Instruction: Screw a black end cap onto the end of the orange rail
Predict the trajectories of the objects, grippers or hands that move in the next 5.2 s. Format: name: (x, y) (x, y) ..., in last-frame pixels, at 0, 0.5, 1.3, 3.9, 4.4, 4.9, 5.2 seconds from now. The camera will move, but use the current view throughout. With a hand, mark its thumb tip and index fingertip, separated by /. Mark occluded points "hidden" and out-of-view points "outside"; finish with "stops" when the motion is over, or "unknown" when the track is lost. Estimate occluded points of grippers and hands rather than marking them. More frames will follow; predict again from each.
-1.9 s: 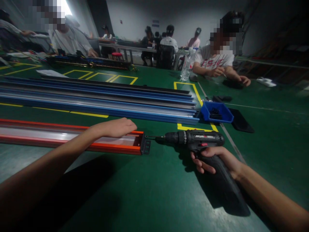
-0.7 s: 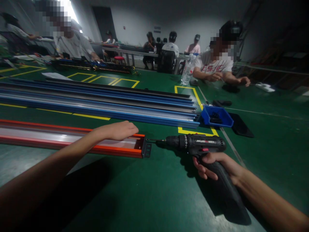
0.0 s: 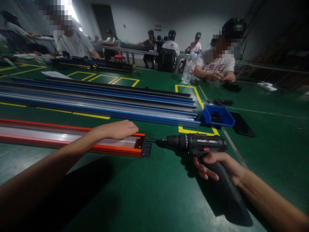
black cordless drill: (207, 148) (205, 148) (209, 146) hidden hidden (275, 194) (298, 198)
orange rail: (70, 138) (70, 138) (65, 137) hidden (48, 137) (45, 135) (47, 137)
left hand: (136, 129)/(128, 136) (136, 129)/(128, 135) (136, 130)/(128, 136) (153, 184)/(177, 165) (68, 128)/(74, 122) (65, 132)/(71, 129) (70, 135)/(76, 131)

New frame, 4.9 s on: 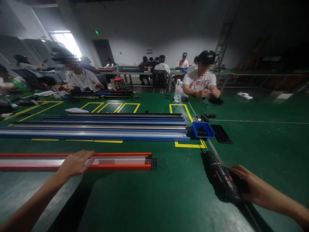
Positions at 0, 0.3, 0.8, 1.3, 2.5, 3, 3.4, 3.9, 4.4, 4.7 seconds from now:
black cordless drill: (227, 182) (265, 190) stops
orange rail: (77, 162) (79, 163) (86, 167) (93, 173) (104, 176) (107, 177) (108, 177) (133, 177) stops
blue rail: (94, 135) (94, 135) (94, 135) (94, 135) (94, 135) (94, 135) (94, 135) (94, 136) (101, 136) (100, 136)
left hand: (92, 157)/(94, 154) (96, 160)/(98, 155) (108, 163)/(109, 158) (127, 169)/(127, 164) unknown
right hand: (240, 189)/(226, 171) (233, 184)/(225, 159) (181, 184)/(178, 159) (172, 191)/(170, 161) (189, 186)/(183, 165) (194, 188)/(189, 165) (195, 178)/(189, 168) (175, 132)/(173, 134) (178, 134)/(175, 133) (179, 131)/(177, 132)

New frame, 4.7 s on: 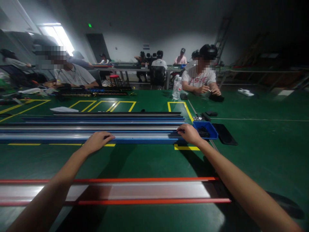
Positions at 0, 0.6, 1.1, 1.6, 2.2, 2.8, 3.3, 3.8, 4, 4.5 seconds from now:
blue rail: (88, 139) (95, 141) (97, 142) (98, 144) (101, 146) (101, 149) (102, 151) (105, 153) (106, 153) (107, 155)
left hand: (115, 137)/(114, 138) (115, 139)/(113, 141) (114, 141)/(112, 143) (112, 142)/(110, 144) (111, 144)/(109, 146) (110, 147)/(108, 149) (110, 150)/(106, 153) (109, 152)/(103, 155) stops
right hand: (179, 132)/(177, 132) (180, 134)/(178, 134) (181, 136)/(178, 136) (182, 138)/(179, 138) (182, 140)/(180, 140) (183, 142)/(181, 141) (184, 143)/(183, 142) (183, 143)/(182, 142) (184, 144)/(182, 142) (185, 146)/(184, 144)

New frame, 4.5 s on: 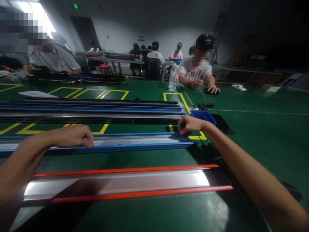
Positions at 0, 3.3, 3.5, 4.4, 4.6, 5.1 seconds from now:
blue rail: (90, 144) (92, 160) stops
black rail: (86, 117) (86, 117) (86, 117) (70, 114) (71, 115) (80, 118)
left hand: (92, 144)/(83, 146) (91, 158)/(85, 163) (112, 123)/(107, 129) (110, 117)/(108, 122) (109, 118)/(109, 122) (108, 120)/(107, 123)
right hand: (182, 134)/(181, 133) (189, 148)/(187, 144) (175, 118)/(175, 121) (179, 116)/(173, 114) (178, 117)/(174, 116) (181, 118)/(176, 118)

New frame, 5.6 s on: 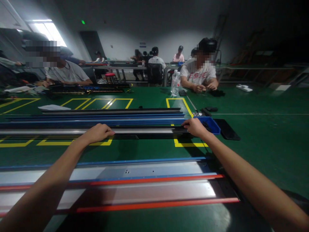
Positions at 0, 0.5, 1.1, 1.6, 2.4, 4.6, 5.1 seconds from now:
black rail: (91, 132) (92, 135) (94, 139) (96, 143) (98, 147) (104, 155) (104, 156)
right hand: (185, 127)/(180, 126) (186, 128)/(182, 128) (188, 130)/(183, 130) (188, 132)/(184, 132) (189, 136)/(186, 134) (194, 147)/(191, 145) (194, 147)/(191, 145)

